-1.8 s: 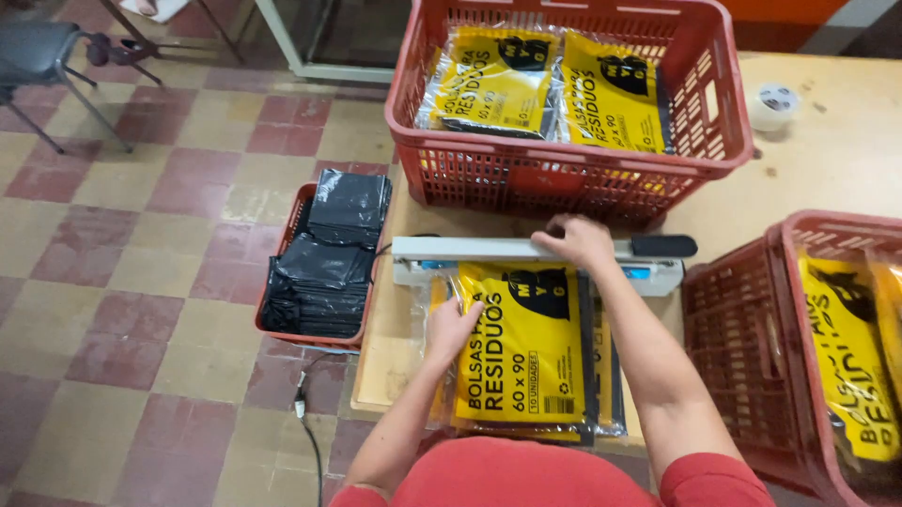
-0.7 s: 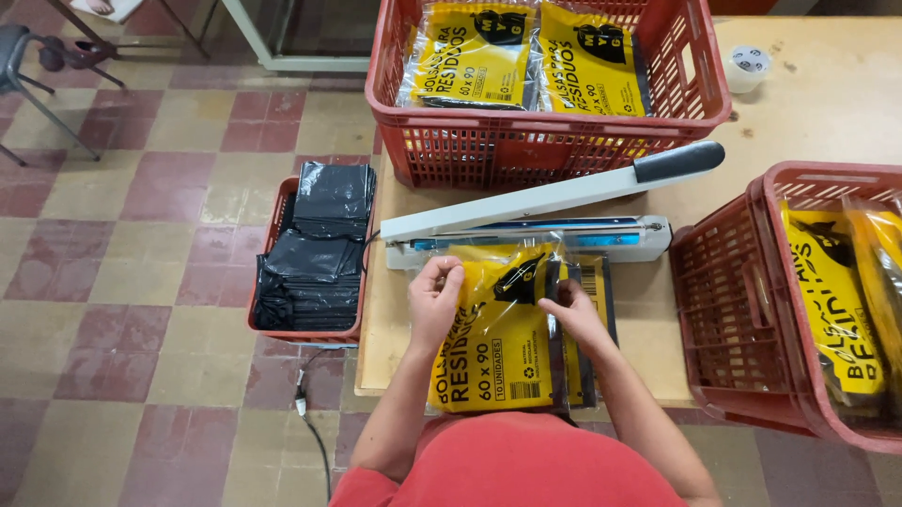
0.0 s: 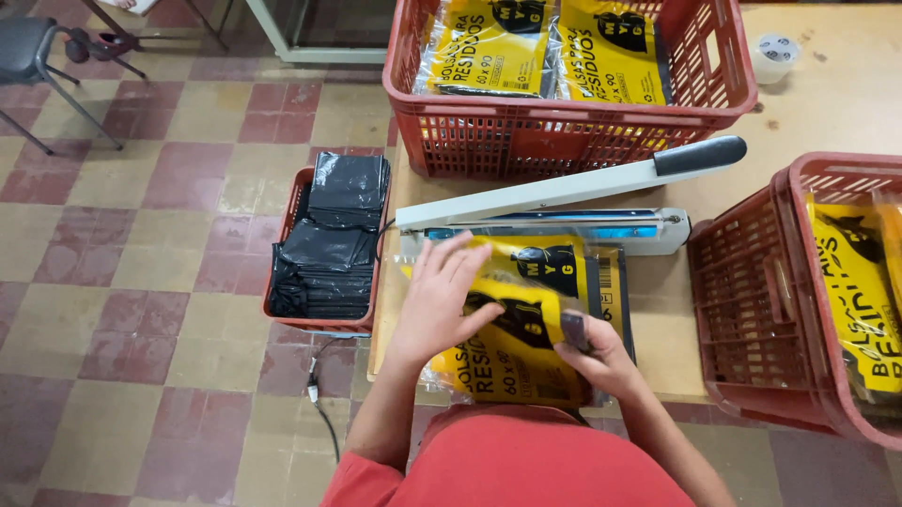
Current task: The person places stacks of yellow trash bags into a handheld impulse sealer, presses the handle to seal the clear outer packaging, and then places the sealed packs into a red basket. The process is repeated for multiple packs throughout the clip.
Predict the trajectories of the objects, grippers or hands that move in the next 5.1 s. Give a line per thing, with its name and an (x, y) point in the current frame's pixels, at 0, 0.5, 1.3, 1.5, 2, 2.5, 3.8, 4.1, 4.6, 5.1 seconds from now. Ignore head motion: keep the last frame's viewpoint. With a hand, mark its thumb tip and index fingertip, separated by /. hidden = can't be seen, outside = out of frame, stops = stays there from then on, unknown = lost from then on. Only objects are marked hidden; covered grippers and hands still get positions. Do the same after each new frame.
white impulse sealer lever with black grip: (571, 186) (571, 186) (571, 186) (571, 186) (571, 186) (571, 186) (547, 215) (546, 215) (546, 211) (564, 189)
yellow pack of trash bags: (505, 338) (486, 333) (492, 61) stops
yellow pack of trash bags: (536, 263) (536, 263) (527, 312) (527, 313) (526, 308) (528, 303) (530, 306) stops
left hand: (501, 305)/(489, 247) (427, 287)/(415, 294) (457, 273)/(449, 268) (469, 260)/(455, 261) (453, 256)/(450, 258) (456, 241)/(457, 246) (470, 263)/(470, 269) (481, 277)/(475, 281) (482, 277)/(473, 283) (492, 273)/(492, 284)
right hand: (551, 345)/(561, 348) (547, 335)/(549, 341) (595, 251)/(607, 250) (587, 248)/(601, 246) (586, 235)/(587, 229) (591, 223)/(605, 219) (535, 193)/(551, 199) (536, 193)/(550, 199) (538, 189)/(551, 197) (597, 234)/(599, 225)

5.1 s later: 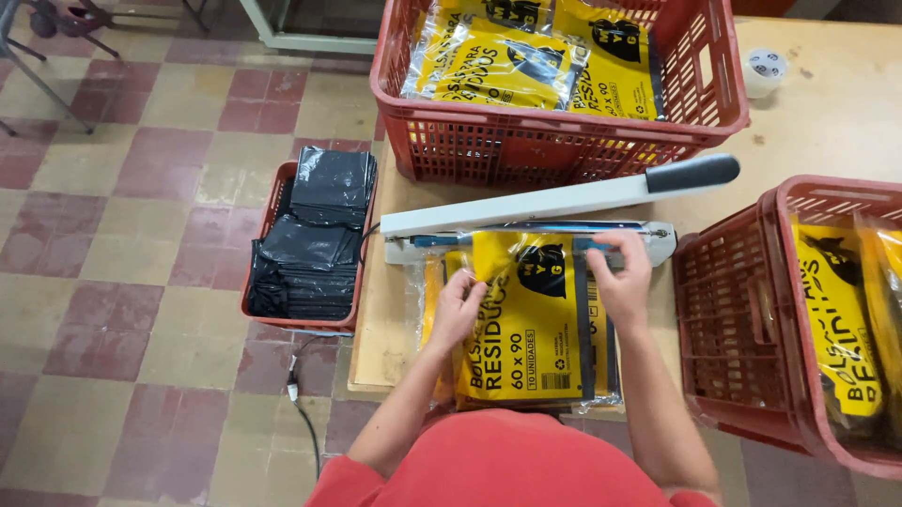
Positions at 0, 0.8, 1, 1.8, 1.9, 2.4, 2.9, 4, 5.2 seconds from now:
white impulse sealer lever with black grip: (560, 200) (560, 200) (560, 200) (560, 200) (560, 200) (548, 205) (528, 224) (524, 224) (553, 206)
yellow pack of trash bags: (524, 318) (618, 74) (607, 73) stops
yellow pack of trash bags: hidden (509, 336) (510, 328) (519, 315) (520, 310) (517, 314) (520, 319) (514, 324) (520, 303)
left hand: (481, 283)/(482, 295) (430, 282)/(426, 267) (437, 286)/(427, 279) (451, 255)/(451, 259) (448, 251)/(451, 254) (446, 248)/(449, 257) (457, 271)/(455, 282) (479, 290)/(456, 301) (493, 317)/(491, 313)
right hand: (590, 248)/(592, 239) (744, 57)/(761, 51) (687, 177)/(681, 178) (582, 243)/(588, 241) (590, 239)/(601, 243) (522, 178)/(541, 185) (523, 201)/(537, 209) (523, 198)/(537, 207) (591, 310)/(593, 296)

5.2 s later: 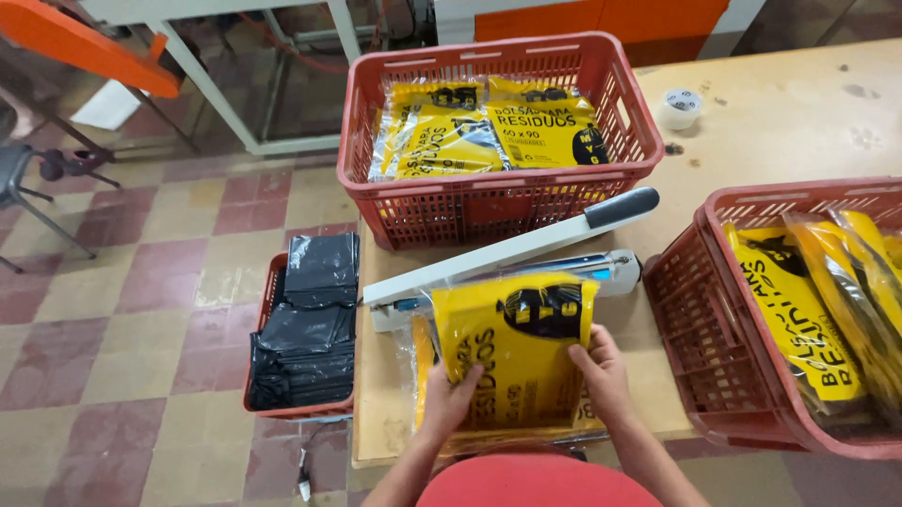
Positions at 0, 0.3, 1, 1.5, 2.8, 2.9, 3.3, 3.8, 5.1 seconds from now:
yellow pack of trash bags: (513, 352) (460, 134) (438, 141) stops
yellow pack of trash bags: hidden hidden (863, 308) (815, 316) (791, 277) (763, 274) (511, 382) (519, 369) (499, 368)
left hand: (481, 368)/(480, 365) (429, 142)/(400, 116) (685, 396)/(705, 389) (684, 419)/(692, 407) (742, 455)/(735, 349) (669, 431)/(696, 345) (446, 352)/(484, 352) (455, 346)/(437, 331) (445, 339)/(452, 341)
right hand: (572, 346)/(572, 332) (638, 358)/(639, 342) (859, 317)/outside (833, 237)/(850, 221) (786, 285)/(793, 273) (728, 302)/(738, 289) (479, 351)/(474, 342) (559, 335)/(580, 315) (534, 339)/(541, 324)

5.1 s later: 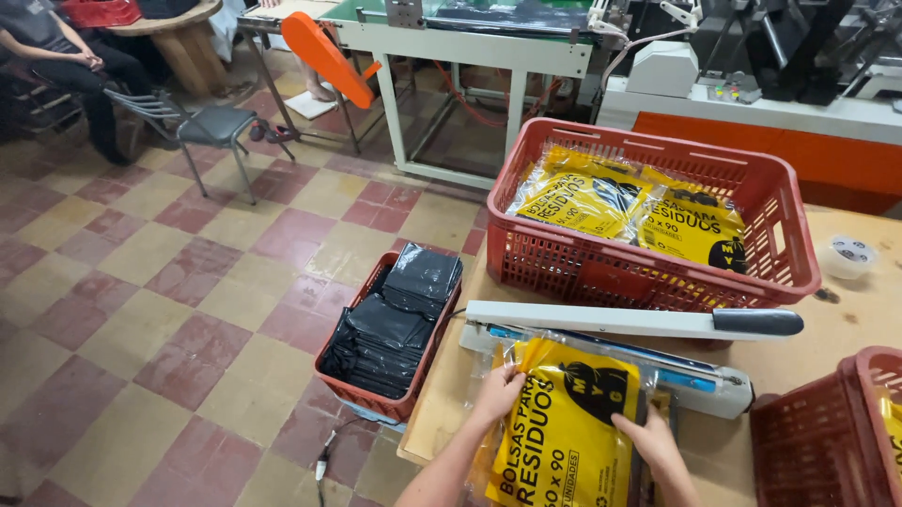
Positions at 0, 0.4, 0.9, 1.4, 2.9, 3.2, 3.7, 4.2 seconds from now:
white impulse sealer lever with black grip: (634, 320) (634, 320) (634, 320) (634, 320) (634, 320) (625, 319) (605, 342) (601, 344)
yellow pack of trash bags: (567, 430) (567, 440) (568, 444) (572, 455) (579, 440) (582, 447) (582, 451) (581, 459)
left hand: (526, 377)/(530, 383) (518, 361)/(512, 351) (515, 351)/(512, 353) (514, 379)/(516, 382) (521, 346)/(520, 353) (524, 355)/(523, 356) (519, 357)/(516, 364) (536, 371)/(527, 382)
right hand: (613, 417)/(623, 406) (627, 375)/(636, 373) (644, 367)/(644, 363) (673, 392)/(666, 385) (646, 357)/(656, 360) (628, 294)/(636, 299) (617, 323)/(631, 334) (610, 324)/(623, 336)

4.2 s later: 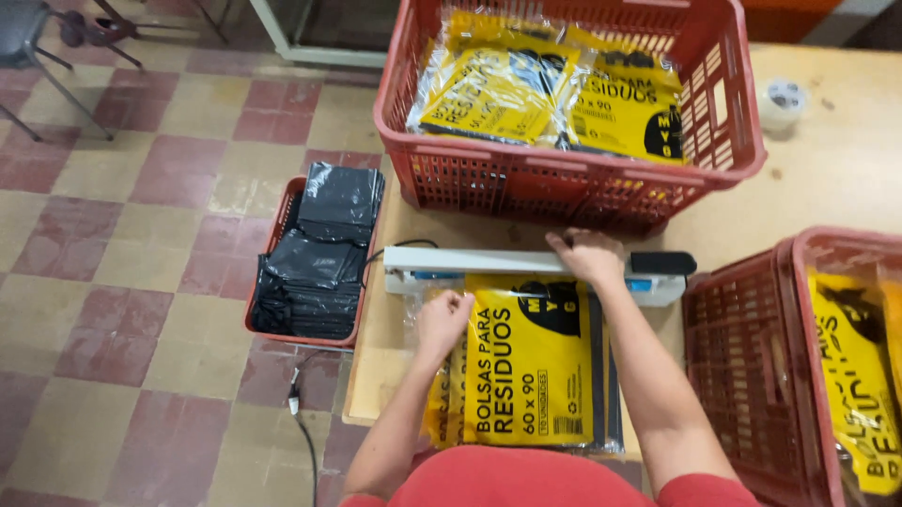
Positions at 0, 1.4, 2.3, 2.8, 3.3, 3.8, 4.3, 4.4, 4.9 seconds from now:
white impulse sealer lever with black grip: (540, 262) (539, 264) (562, 239) (562, 239) (562, 239) (562, 239) (562, 239) (562, 239) (537, 261)
yellow pack of trash bags: (533, 362) (533, 362) (538, 365) (536, 400) (485, 166) (462, 136) stops
yellow pack of trash bags: hidden hidden hidden hidden (506, 397) (513, 369) (521, 352) (519, 350) (523, 357)
left hand: (475, 303)/(468, 315) (489, 317)/(470, 329) (505, 319)/(492, 329) (471, 373)/(458, 392) (425, 341)/(420, 330) (453, 309)/(449, 310) (452, 283)/(452, 289) (453, 282)/(454, 291) (455, 287)/(455, 298)
right hand: (547, 239)/(562, 245) (541, 245)/(565, 253) (575, 348)/(608, 324) (543, 388)/(545, 363) (644, 153)/(662, 140) (576, 296)/(583, 294) (587, 273)/(601, 278) (565, 254)/(577, 263) (537, 237)/(553, 243)

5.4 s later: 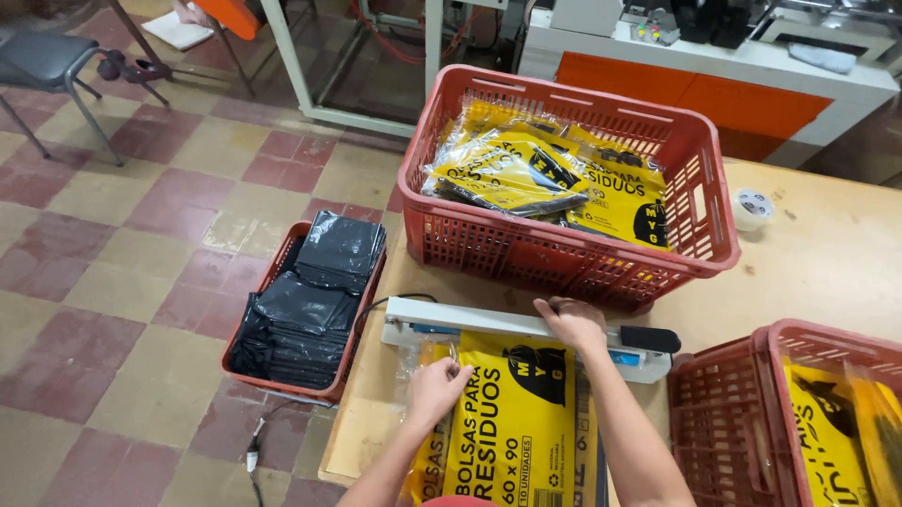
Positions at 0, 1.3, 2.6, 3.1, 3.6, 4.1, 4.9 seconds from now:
white impulse sealer lever with black grip: (531, 325) (560, 313) (557, 308) (557, 308) (557, 308) (557, 308) (538, 323)
yellow pack of trash bags: (516, 420) (513, 414) (614, 263) (610, 207) stops
yellow pack of trash bags: hidden hidden (480, 469) (486, 441) (499, 420) (506, 419) (506, 422)
left hand: (473, 369)/(463, 384) (473, 376)/(461, 377) (405, 384)/(407, 380) (435, 389)/(421, 377) (442, 349)/(439, 357) (444, 339)/(447, 345) (456, 348)/(450, 366)
right hand: (537, 301)/(544, 310) (583, 319)/(575, 309) (677, 289)/(720, 242) (569, 392)/(576, 384) (572, 360)/(571, 361) (586, 350)/(593, 354) (519, 302)/(541, 306)

